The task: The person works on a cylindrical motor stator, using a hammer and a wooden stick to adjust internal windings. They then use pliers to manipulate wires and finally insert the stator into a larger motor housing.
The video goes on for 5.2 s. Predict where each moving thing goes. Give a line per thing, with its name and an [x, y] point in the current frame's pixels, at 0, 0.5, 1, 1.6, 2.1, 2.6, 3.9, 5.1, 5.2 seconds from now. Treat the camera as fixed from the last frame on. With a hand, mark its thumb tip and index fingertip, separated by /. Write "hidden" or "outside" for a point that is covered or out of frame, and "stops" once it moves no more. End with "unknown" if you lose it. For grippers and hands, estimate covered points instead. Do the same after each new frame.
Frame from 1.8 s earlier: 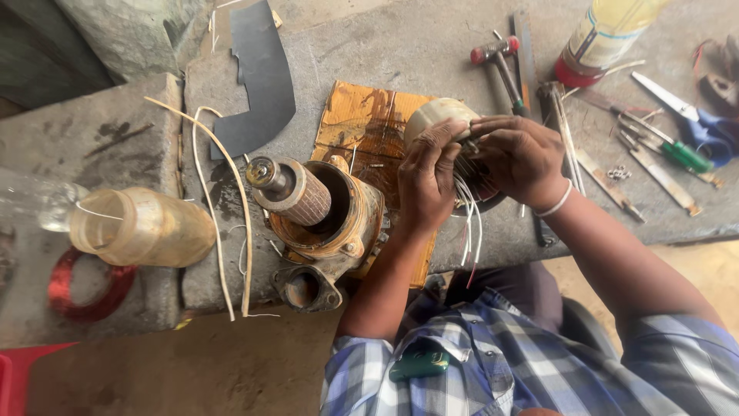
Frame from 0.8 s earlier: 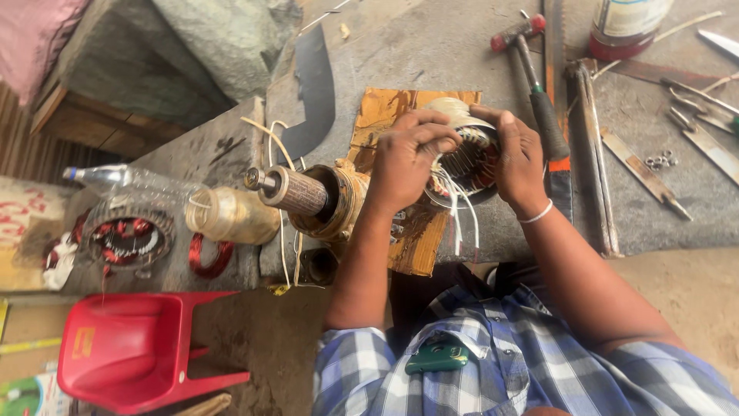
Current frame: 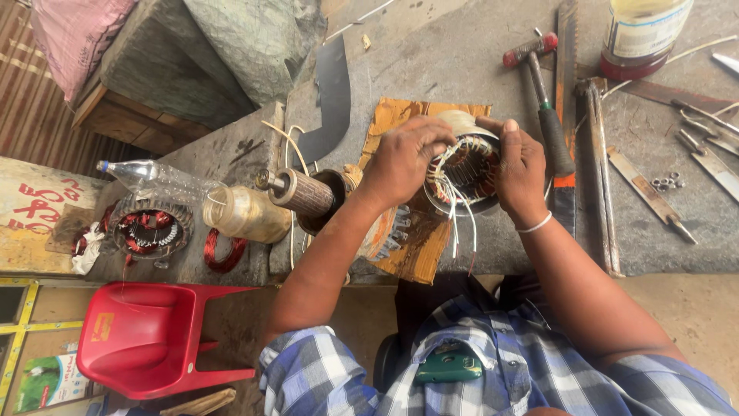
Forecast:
cylindrical motor stator with copper windings: [462, 164] [460, 162] [459, 159] [464, 153] [468, 149] [469, 147] [467, 149] [451, 147] [449, 144]
green-handled screwdriver: [714, 120] [714, 120] [714, 120] [714, 120] [714, 120] [734, 120] [425, 144] stops
left hand: [444, 147]/[450, 138] [438, 155]/[444, 145] [450, 148]/[457, 147] [407, 128]/[411, 121] [415, 119]/[422, 114] [425, 123]/[432, 119] [431, 116]/[436, 108] [417, 121]/[421, 114] [417, 123]/[419, 115]
right hand: [511, 122]/[482, 122] [507, 124]/[477, 125] [502, 126]/[475, 126] [519, 119]/[490, 121] [671, 158]/[699, 108] outside [486, 128]/[482, 124] [501, 165]/[495, 188] [496, 164]/[491, 188]

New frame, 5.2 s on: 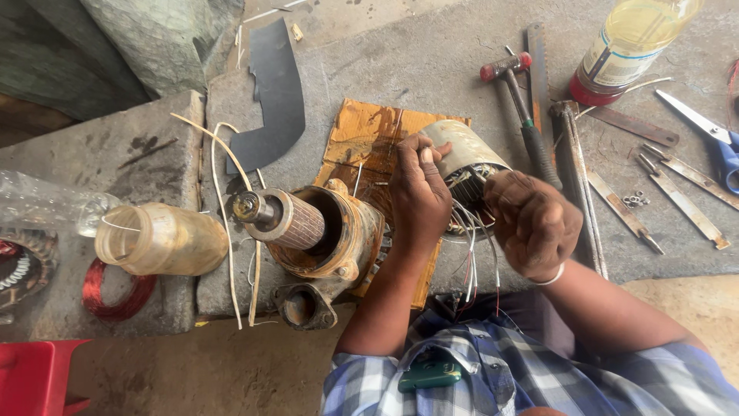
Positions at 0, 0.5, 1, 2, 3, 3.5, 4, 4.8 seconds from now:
green-handled screwdriver: [487, 185] [597, 208] [660, 195] [735, 179] [646, 166] stops
dark flat metal strip: hidden hidden hidden hidden [485, 55] [580, 111] [626, 197] [513, 200]
left hand: [427, 150]/[429, 140] [411, 125]/[420, 113] [412, 130]/[423, 128] [430, 151]/[439, 147] [399, 131]/[404, 92] [398, 120]/[429, 102] [439, 133]/[450, 132] [459, 154]/[469, 155]
right hand: [558, 209]/[531, 230] [709, 252]/[637, 247] [704, 256]/[632, 259] [654, 155]/[656, 128] [503, 64]/[499, 62] [663, 130]/[637, 124] [698, 228]/[691, 214] [529, 213]/[535, 218]

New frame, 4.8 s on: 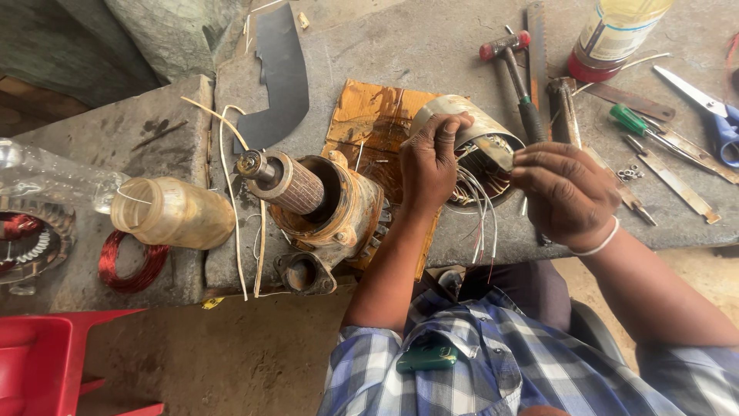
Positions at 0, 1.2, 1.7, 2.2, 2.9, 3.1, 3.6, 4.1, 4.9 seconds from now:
cylindrical motor stator with copper windings: [464, 148] [458, 148] [452, 149] [447, 152] [450, 152] [455, 150] [462, 149] [449, 148] [447, 151]
dark flat metal strip: [501, 155] [467, 128] [460, 125] hidden hidden hidden hidden hidden hidden
flat metal blade with rusty end: [674, 181] [674, 181] [674, 181] [674, 181] [674, 181] [674, 181] [674, 181] [674, 181] [593, 188]
left hand: [452, 117]/[464, 120] [428, 106]/[444, 111] [424, 102]/[443, 106] [431, 113]/[448, 116] [424, 109]/[442, 115] [423, 108]/[440, 113] [427, 115]/[441, 120] [412, 100]/[423, 112] [410, 108]/[418, 113]
right hand: [516, 168]/[521, 170] [477, 137]/[468, 128] [477, 143]/[464, 126] [474, 137]/[465, 115] [477, 133]/[477, 116] [465, 156]/[466, 138] [602, 143]/[610, 122] [690, 174]/[694, 170] [607, 203]/[627, 192]

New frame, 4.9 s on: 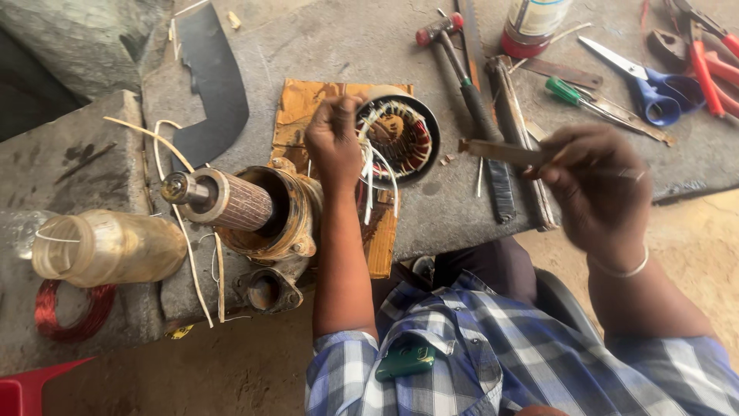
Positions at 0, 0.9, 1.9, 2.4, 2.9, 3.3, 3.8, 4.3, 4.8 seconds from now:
flat metal blade with rusty end: [537, 158] [459, 150] [435, 136] [435, 136] hidden hidden hidden hidden hidden
flat metal blade with pointed tang: [537, 132] [537, 132] [537, 132] [537, 132] [537, 132] [537, 132] [537, 132] [609, 151] [408, 214]
left hand: [350, 98]/[360, 103] [382, 112]/[377, 115] [374, 106]/[372, 113] [371, 103]/[370, 113] [368, 105]/[364, 116] [372, 125]/[366, 125] [350, 114]/[354, 118] [358, 110]/[361, 114] [361, 110]/[364, 112]
right hand: [551, 172]/[568, 158] [452, 166]/[450, 154] [483, 118]/[508, 41] [469, 109]/[461, 68] [436, 136]/[440, 97] [464, 141]/[453, 112] [583, 176]/[597, 165] [606, 161]/[617, 157] [453, 216]/[451, 211]

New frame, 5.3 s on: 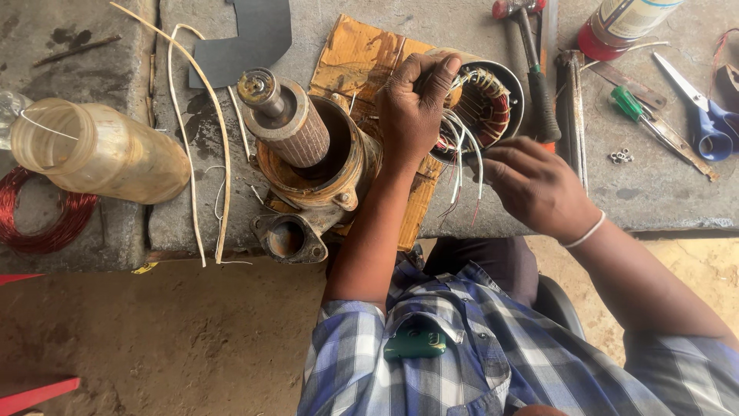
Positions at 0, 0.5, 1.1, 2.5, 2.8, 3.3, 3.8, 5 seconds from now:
cylindrical motor stator with copper windings: [473, 106] [473, 110] [471, 108] [469, 117] [474, 117] [469, 113] [465, 111] [473, 148]
left hand: [453, 61]/[452, 61] [453, 61]/[453, 62] [450, 75]/[446, 70] [444, 75]/[445, 81] [446, 73]/[450, 70] [449, 75]/[454, 71] [447, 73]/[452, 73] [480, 186]/[480, 172]
right hand: [489, 180]/[480, 163] [482, 172]/[497, 167] [481, 176]/[531, 117] [534, 164]/[588, 89] [610, 161]/[685, 120] [487, 173]/[538, 111] [482, 178]/[516, 95] [471, 242]/[520, 171]

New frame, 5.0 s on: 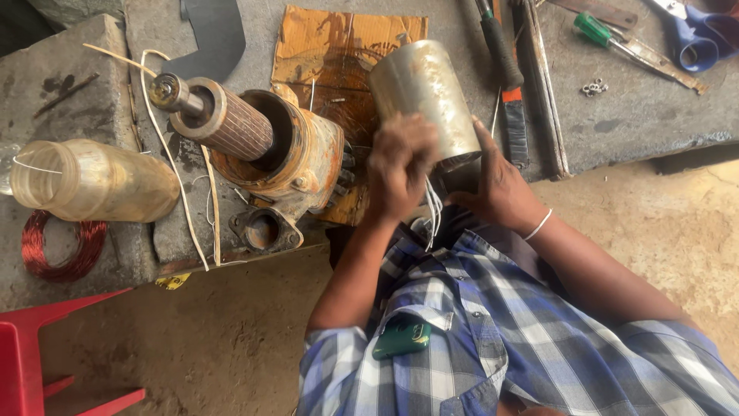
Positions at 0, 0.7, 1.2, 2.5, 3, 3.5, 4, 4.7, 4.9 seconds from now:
cylindrical motor stator with copper windings: [426, 106] [427, 111] [440, 100] [460, 128] [421, 145] [449, 122] [477, 116] [429, 129] [420, 110]
left hand: [430, 142]/[430, 128] [416, 97]/[417, 76] [436, 109]/[393, 62] [424, 102]/[469, 57] [363, 153]/[409, 103] [482, 176]/[464, 112] [484, 109]/[486, 89] [427, 174]/[443, 129] [369, 91]/[414, 70]
right hand: [451, 203]/[484, 121] [444, 207]/[479, 134] [475, 67]/[462, 36] [468, 163]/[483, 164] [451, 260]/[446, 251] [460, 252]/[455, 237] [541, 228]/[531, 208] [469, 68]/[417, 78] [444, 42]/[408, 66]

